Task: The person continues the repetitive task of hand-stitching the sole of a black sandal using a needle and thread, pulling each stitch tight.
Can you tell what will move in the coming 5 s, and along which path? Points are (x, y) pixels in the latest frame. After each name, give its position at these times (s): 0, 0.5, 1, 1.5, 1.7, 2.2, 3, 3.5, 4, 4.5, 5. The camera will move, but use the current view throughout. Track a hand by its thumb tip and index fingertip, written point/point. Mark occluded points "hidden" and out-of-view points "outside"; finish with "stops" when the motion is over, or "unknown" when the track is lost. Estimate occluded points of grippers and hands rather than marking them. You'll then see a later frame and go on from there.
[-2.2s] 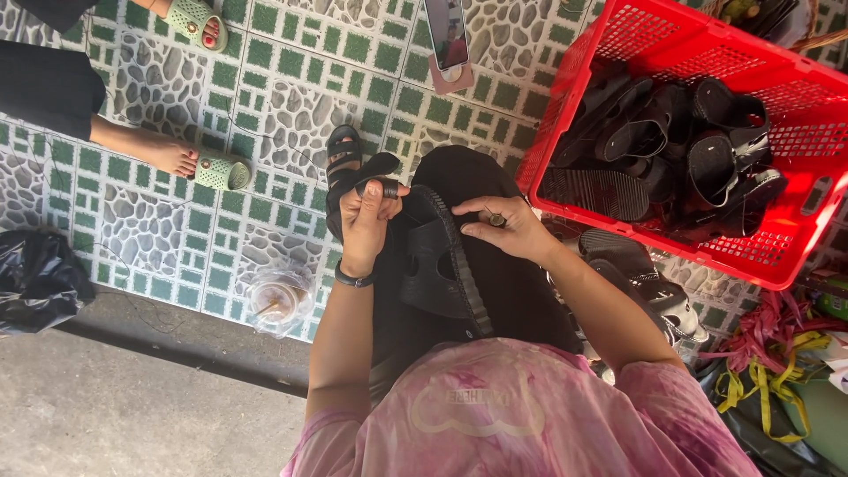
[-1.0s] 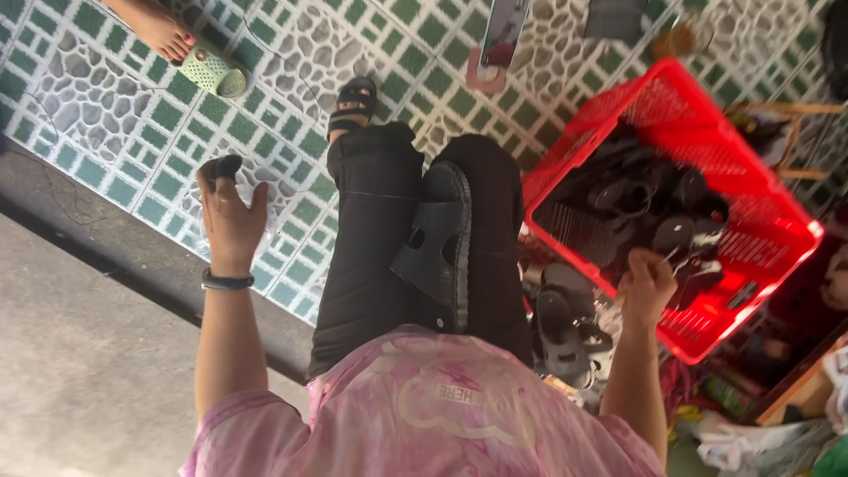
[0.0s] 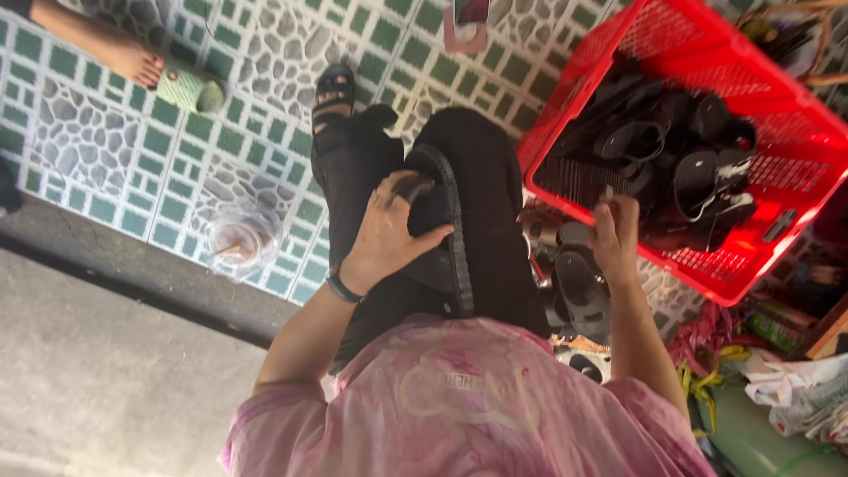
black slide sandal: (439, 228) (433, 228) (435, 229) (427, 228) (429, 225) (424, 232) (414, 230) (414, 232) stops
wooden-handled stitching awl: (608, 203) (478, 227) (466, 223) (468, 218) (471, 213) (467, 220) (459, 268) (462, 252) (482, 237) (490, 245) (485, 240)
thin black sewing thread: (446, 211) (342, 181) (337, 184) hidden hidden hidden hidden (442, 238) (451, 221) stops
left hand: (448, 227)/(428, 182) (447, 239)/(425, 191) (450, 235)/(432, 189) (408, 194)/(391, 188) (408, 180)/(389, 185) (418, 190)/(416, 181) (390, 180)/(396, 189) (391, 174)/(398, 182) (393, 173)/(398, 179) (389, 175)/(405, 173) (377, 164)/(396, 159)
right hand: (600, 209)/(601, 206) (478, 227)/(457, 212) (479, 228)/(452, 208) (459, 221)/(458, 209) (464, 219)/(464, 205) (461, 224)/(459, 211) (435, 277)/(422, 271) (435, 269)/(452, 235) (460, 231)/(458, 230) (461, 235)/(458, 242) (457, 231)/(449, 226)

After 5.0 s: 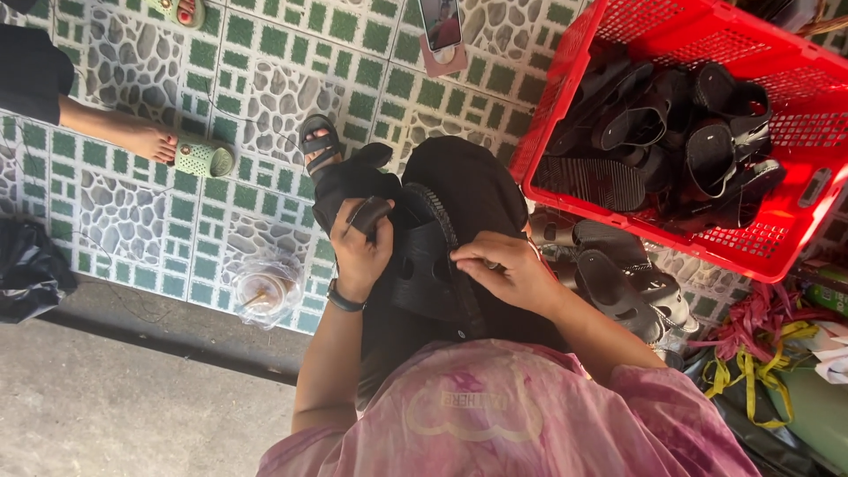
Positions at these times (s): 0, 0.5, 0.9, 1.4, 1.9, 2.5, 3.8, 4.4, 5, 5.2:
black slide sandal: (433, 262) (434, 265) (433, 263) (435, 265) (427, 267) (425, 282) (425, 271) (427, 273) (421, 281) (421, 281)
wooden-handled stitching awl: (490, 266) (487, 270) (489, 265) (737, 178) (471, 251) (461, 280) (473, 268) (455, 273) stops
thin black sewing thread: (458, 254) (459, 255) (458, 252) (369, 236) hidden hidden (339, 249) (333, 256) (329, 262) (328, 264)
left hand: (376, 210)/(392, 202) (371, 214)/(387, 208) (370, 216)/(386, 207) (221, 241)/(220, 226) (390, 237)/(367, 249) (378, 214)/(420, 233) (430, 289)/(407, 244) (438, 282)/(411, 254) (384, 267)/(353, 278) (384, 270)/(384, 267)
right hand: (461, 262)/(452, 258) (469, 256)/(465, 255) (472, 260)/(471, 263) (711, 174)/(712, 160) (459, 268)/(447, 228) (446, 264)/(423, 249) (483, 274)/(456, 257) (479, 269)/(431, 258) (458, 275)/(456, 272) (456, 274)/(454, 271)

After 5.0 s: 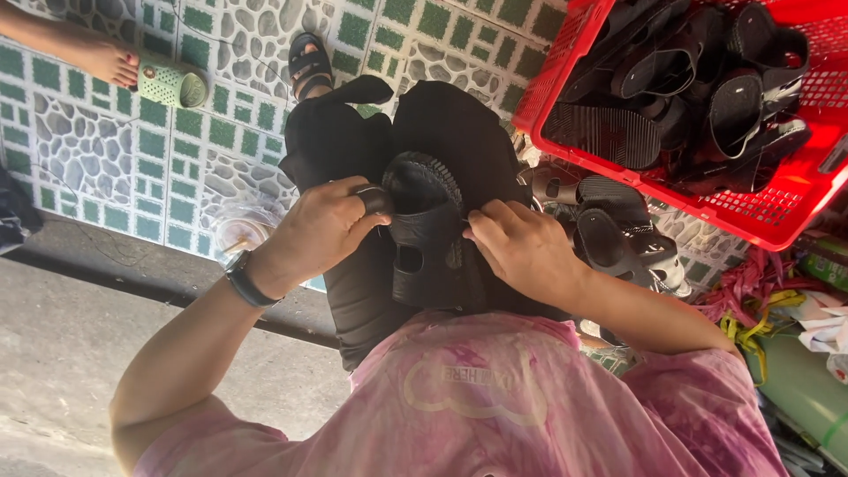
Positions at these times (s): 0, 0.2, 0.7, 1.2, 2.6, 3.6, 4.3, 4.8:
black slide sandal: (428, 235) (429, 235) (432, 239) (426, 220) (431, 224) (425, 215) (425, 220) (419, 222)
wooden-handled stitching awl: (477, 228) (474, 225) (474, 228) (511, 222) (705, 127) (467, 208) (454, 211) (455, 212)
thin black sewing thread: (330, 208) (328, 211) (324, 216) (474, 203) (357, 183) hidden (338, 186) (380, 162)
left hand: (393, 216)/(357, 227) (395, 220)/(395, 217) (420, 212)/(415, 207) (365, 189)/(404, 182) (200, 144)/(199, 142) (417, 218)/(389, 166) (439, 223)/(417, 187) (407, 192)/(420, 189)
right hand: (474, 229)/(473, 225) (472, 228)/(470, 225) (465, 233)/(465, 213) (539, 227)/(485, 215) (682, 119)/(684, 111) (481, 197)/(442, 195) (455, 212)/(446, 201) (453, 221)/(451, 203)

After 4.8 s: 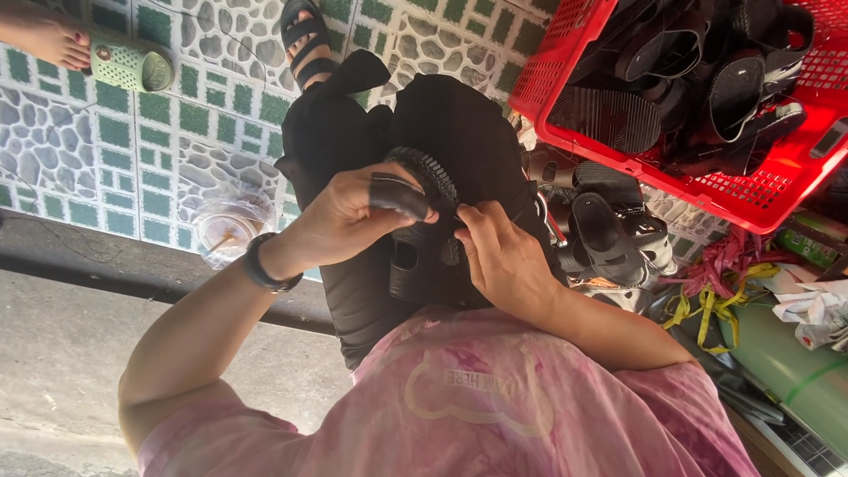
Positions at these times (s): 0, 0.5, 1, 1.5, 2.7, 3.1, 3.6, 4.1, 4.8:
wooden-handled stitching awl: (465, 223) (537, 237) (486, 225) (723, 147) (469, 212) (444, 216) (462, 228) (471, 234) (476, 241)
thin black sewing thread: (387, 180) (385, 182) (383, 183) (342, 190) (315, 184) (319, 198) hidden hidden (376, 184)
left hand: (417, 211)/(433, 210) (401, 196)/(420, 192) (373, 187)/(391, 202) (265, 167)/(244, 150) (429, 229)/(405, 194) (434, 229)/(410, 198) (397, 240)/(407, 238) (408, 213)/(408, 216) (364, 188)/(379, 198)
right hand: (463, 233)/(461, 213) (531, 225)/(495, 204) (478, 215)/(467, 206) (698, 132)/(744, 87) (481, 196)/(429, 197) (458, 216)/(425, 202) (461, 238)/(450, 221) (467, 239)/(452, 214) (480, 234)/(457, 209)

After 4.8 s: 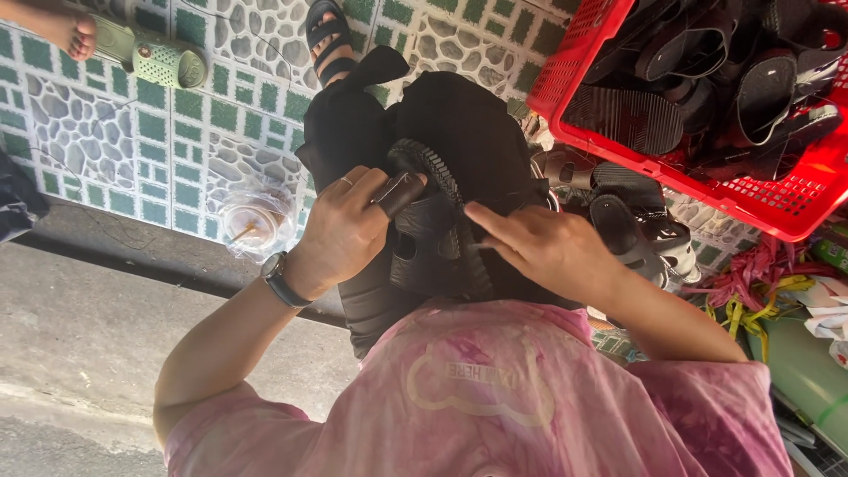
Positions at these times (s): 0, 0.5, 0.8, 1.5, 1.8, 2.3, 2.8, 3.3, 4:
wooden-handled stitching awl: (493, 244) (535, 299) (518, 206) (499, 215) (604, 191) (485, 221) (473, 202) (473, 202) (472, 212)
thin black sewing thread: (395, 184) (493, 207) (479, 204) (466, 205) (367, 185) (357, 168) (345, 148) (325, 187) (386, 181)
left hand: (383, 188)/(397, 199) (383, 185)/(392, 204) (379, 180)/(381, 209) (385, 187)/(387, 212) (286, 161)/(297, 177) (389, 211)/(369, 235) (288, 103)/(303, 108) (448, 223)/(417, 189) (414, 221)/(431, 210)
right hand: (498, 237)/(474, 212) (522, 291)/(501, 285) (491, 223)/(494, 194) (487, 218)/(487, 221) (589, 186)/(583, 183) (476, 200)/(462, 192) (464, 197)/(440, 184) (512, 207)/(452, 185) (468, 222)/(464, 200)

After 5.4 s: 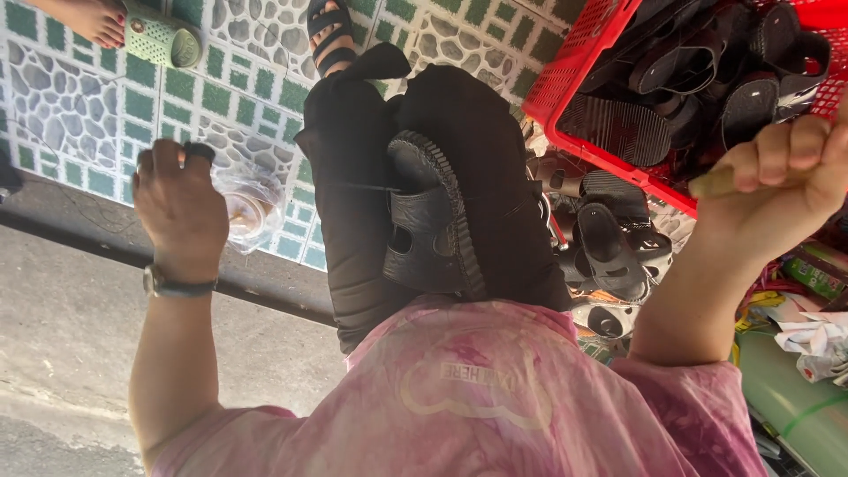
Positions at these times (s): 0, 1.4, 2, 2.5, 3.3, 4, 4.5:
black slide sandal: (431, 220) (433, 219) (432, 228) (432, 245) (436, 244) (433, 224) (432, 224)
wooden-handled stitching awl: (729, 180) (489, 203) (458, 213) (477, 229) (543, 225) (513, 230) (505, 235)
thin black sewing thread: (360, 187) (334, 175) (340, 189) hidden hidden (395, 187) (465, 222)
left hand: (209, 147)/(222, 145) (442, 230)/(412, 196) (450, 235)/(423, 197) (410, 237)/(426, 240) (409, 201)/(425, 206) (397, 186)/(402, 200) (386, 191)/(396, 199)
right hand: (816, 139)/(831, 96) (498, 194)/(449, 191) (464, 212)/(445, 204) (475, 240)/(466, 222) (540, 233)/(500, 212) (481, 250)/(487, 214) (490, 226)/(484, 232)

